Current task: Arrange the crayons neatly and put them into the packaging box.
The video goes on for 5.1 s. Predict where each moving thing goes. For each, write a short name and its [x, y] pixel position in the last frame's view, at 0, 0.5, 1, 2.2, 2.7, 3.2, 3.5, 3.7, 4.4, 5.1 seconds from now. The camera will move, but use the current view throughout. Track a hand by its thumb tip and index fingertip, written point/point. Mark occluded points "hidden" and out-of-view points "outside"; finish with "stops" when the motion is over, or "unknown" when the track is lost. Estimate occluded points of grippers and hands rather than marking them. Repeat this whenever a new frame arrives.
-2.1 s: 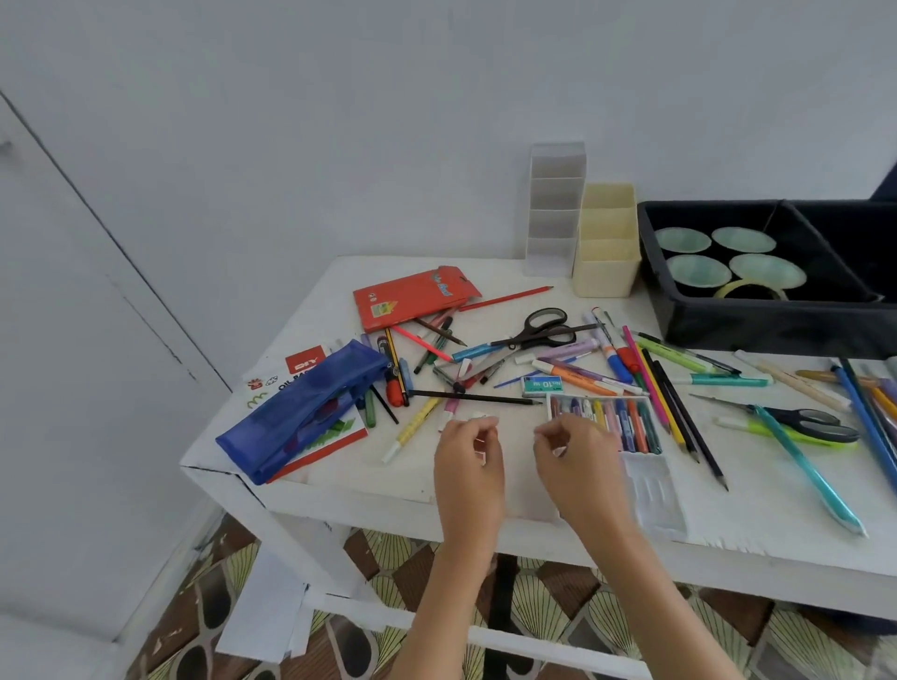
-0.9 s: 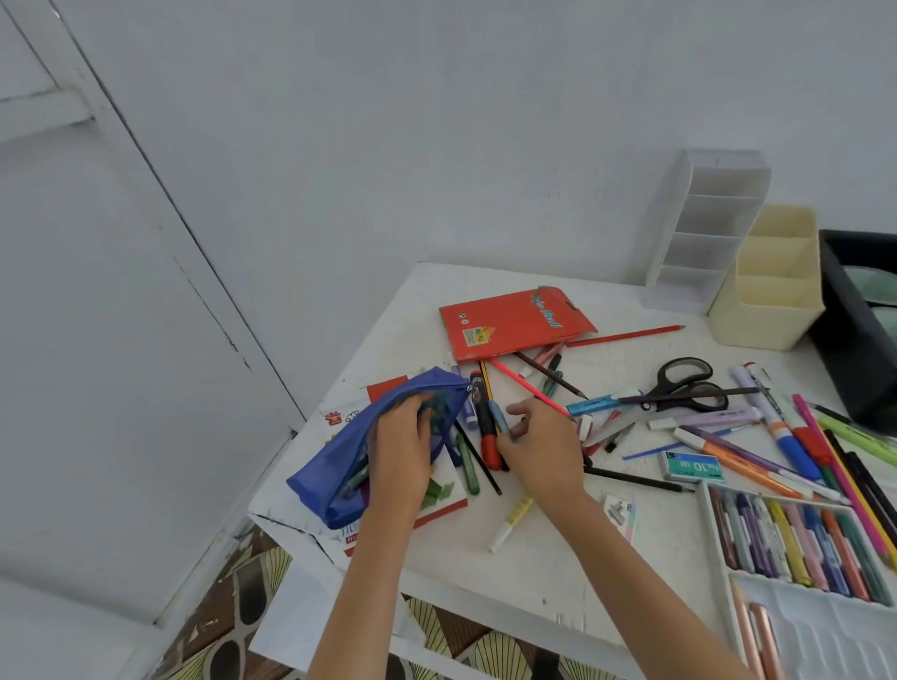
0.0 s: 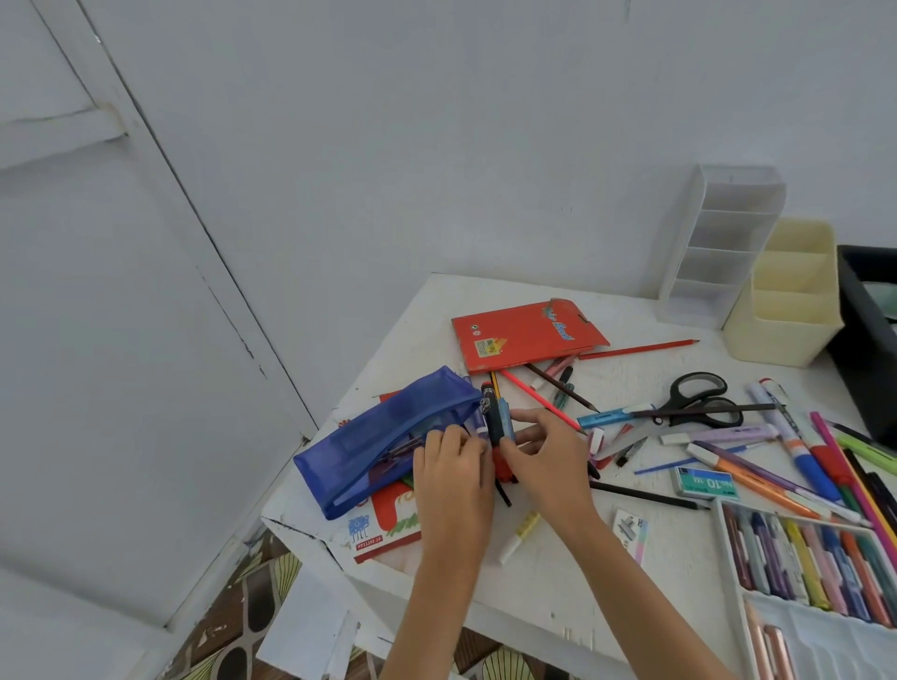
light blue crayon: [505, 419] [553, 439] [683, 495] outside [818, 667] [820, 675] stops
green crayon: hidden hidden [608, 469] [799, 641] [797, 641] [798, 671] stops
dark purple crayon: [463, 453] [463, 453] [463, 453] [463, 453] [463, 453] [463, 453] [463, 452] [462, 438] [528, 441] [668, 433]
left hand: [495, 462]/[490, 461] [493, 484]/[486, 455] [611, 477]/[598, 458] [809, 671]/[807, 629] [796, 655]/[799, 635] [530, 491]/[538, 473] [433, 453]/[444, 446] [423, 458]/[431, 446] [465, 439]/[472, 428] [572, 397]/[565, 406]
right hand: [501, 437]/[507, 413] [546, 454]/[552, 425] [654, 512]/[683, 457] outside/[841, 636] [826, 673]/[795, 660] [598, 500]/[579, 493] [472, 441]/[467, 460] [464, 443]/[460, 443] [517, 445]/[521, 426] [669, 447]/[677, 423]

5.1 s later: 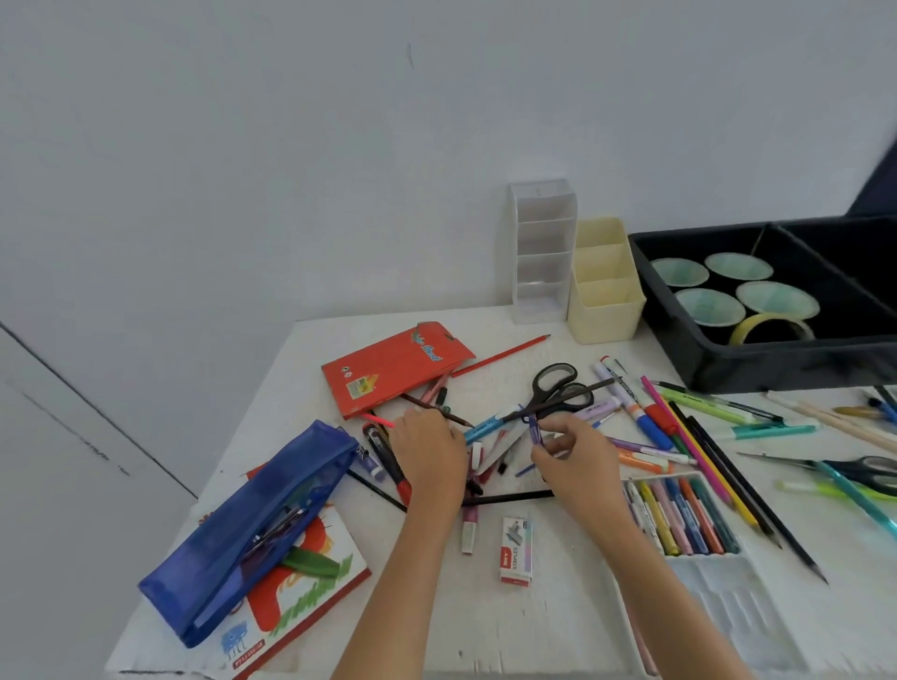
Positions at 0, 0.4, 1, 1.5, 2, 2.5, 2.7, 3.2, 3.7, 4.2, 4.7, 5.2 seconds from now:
dark purple crayon: [534, 430] [548, 434] [615, 449] [687, 528] [749, 594] [739, 618] [733, 617] [709, 612] [719, 614] [716, 611] stops
dark green crayon: [455, 415] [463, 410] [525, 441] [643, 510] [649, 556] [693, 593] [702, 607] [688, 603] stops
left hand: [447, 419]/[444, 429] [454, 410]/[449, 410] [536, 437]/[527, 416] [664, 512]/[641, 490] [676, 570]/[641, 535] [708, 601]/[681, 558] [708, 600]/[690, 546] [677, 595]/[669, 582] [674, 599]/[678, 595] [575, 531]/[577, 508] [453, 472]/[464, 435] [458, 458]/[459, 439]
right hand: [535, 444]/[537, 419] [547, 447]/[552, 421] [604, 458]/[619, 430] [679, 545]/[679, 498] [743, 593]/[750, 543] [737, 614]/[742, 568] [732, 616]/[733, 563] [727, 611]/[700, 591] [720, 615]/[706, 605] [640, 549]/[622, 537] [500, 455]/[491, 444] [494, 460]/[473, 446]

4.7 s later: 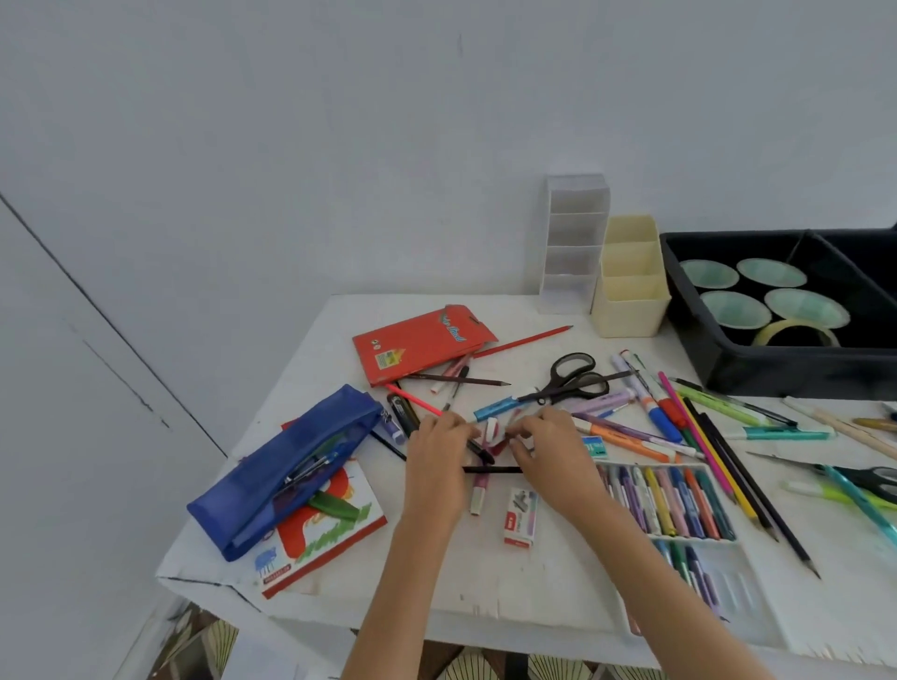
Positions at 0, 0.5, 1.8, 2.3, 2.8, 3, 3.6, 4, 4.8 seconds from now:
black crayon: [478, 451] [478, 432] [685, 512] [724, 565] [721, 587] [723, 586] [720, 587] stops
red crayon: [500, 444] [499, 445] [742, 531] [765, 602] [748, 581] [738, 579] [726, 576] [731, 583] [739, 576]
left hand: [468, 440]/[481, 408] [474, 428]/[476, 412] [702, 534]/[675, 495] [736, 585]/[718, 545] [721, 590]/[708, 545] [727, 589]/[714, 538] [727, 583]/[711, 541] [721, 580]/[705, 541] [885, 452]/[885, 443]
right hand: [513, 430]/[506, 420] [507, 434]/[489, 420] [760, 506]/[762, 475] [770, 595]/[772, 552] [758, 604]/[748, 529] [756, 608]/[741, 548] [734, 635]/[723, 596] [746, 610]/[734, 579] outside/[896, 468]

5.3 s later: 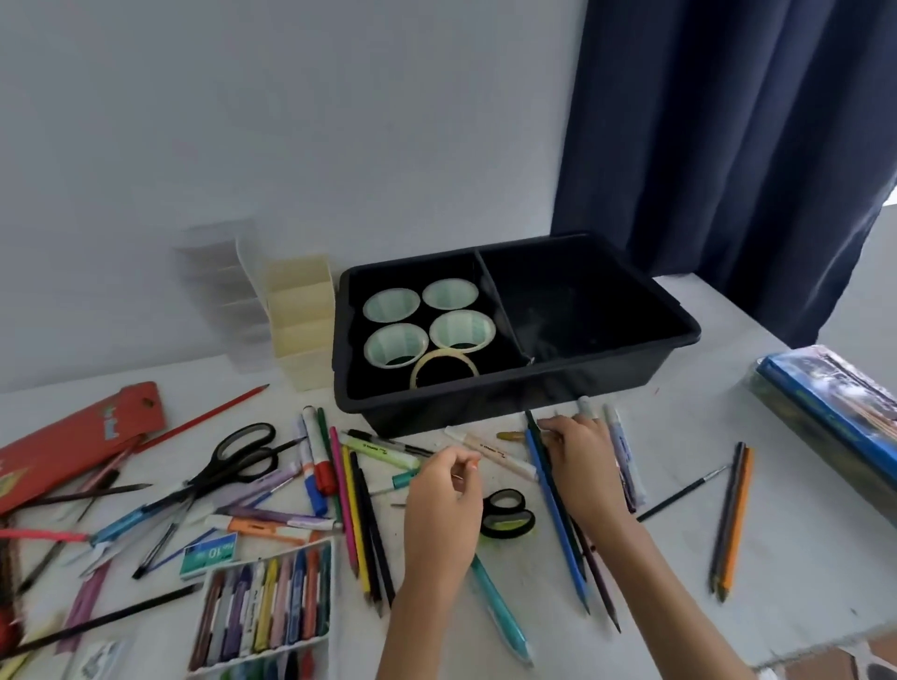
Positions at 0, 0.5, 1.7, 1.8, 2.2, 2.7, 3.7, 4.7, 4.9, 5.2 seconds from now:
ochre crayon: [513, 436] [507, 449] outside stops
left hand: [473, 457]/[485, 451] [406, 502]/[416, 488] outside/[282, 642] outside/[278, 640] outside/[283, 641] outside/[148, 678] outside outside outside outside
right hand: [557, 429]/[543, 418] [500, 454]/[494, 432] outside outside outside outside outside [12, 493]/[14, 451] outside outside

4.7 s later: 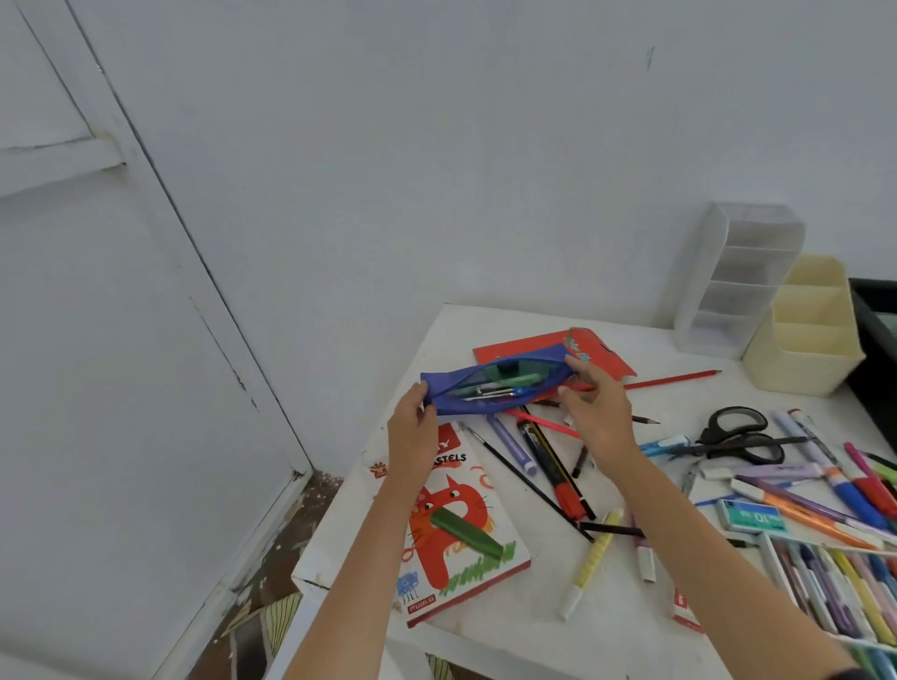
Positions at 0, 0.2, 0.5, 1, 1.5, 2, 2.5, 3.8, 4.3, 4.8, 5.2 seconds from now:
oil pastels packaging box: [451, 522] [451, 522] [451, 512] [480, 549] [696, 574] [827, 627] [743, 634] [642, 573] [647, 600] [703, 634] [683, 614]
white plastic crayon tray: [848, 634] [848, 634] [848, 634] [848, 634] [848, 634] [848, 634] [846, 640] [870, 648] [851, 641] [823, 625] [797, 613]
left hand: [434, 400]/[429, 380] [417, 436]/[399, 408] [420, 490]/[380, 466] [512, 502]/[402, 462] [818, 589]/[641, 439] outside outside/[783, 542] [710, 653]/[686, 512] outside/[709, 553] outside/[783, 594] outside/[753, 559]
right hand: [567, 390]/[568, 357] [549, 417]/[543, 386] [486, 475]/[479, 458] [528, 521]/[521, 485] [836, 573]/[817, 532] outside outside outside/[872, 612] outside/[806, 564] outside/[782, 568] outside/[755, 552]

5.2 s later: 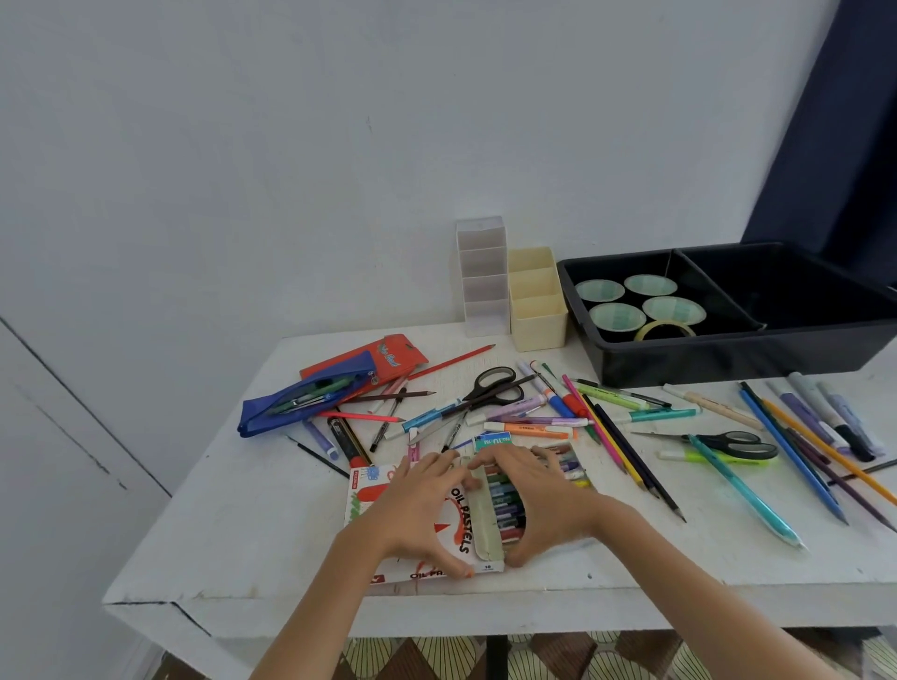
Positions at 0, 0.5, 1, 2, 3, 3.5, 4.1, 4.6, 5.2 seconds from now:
oil pastels packaging box: [425, 522] [429, 515] [479, 486] [540, 435] [545, 428] [748, 408] outside outside outside
left hand: [474, 568]/[476, 469] [483, 560]/[486, 471] [541, 520]/[518, 424] [484, 380]/[483, 361] [499, 471]/[492, 459] [670, 441]/[666, 419] outside outside outside
right hand: [493, 561]/[469, 462] [589, 481]/[575, 475] [523, 452]/[522, 436] [590, 395]/[599, 361] [595, 492]/[602, 474] [825, 486]/[831, 476] outside outside outside

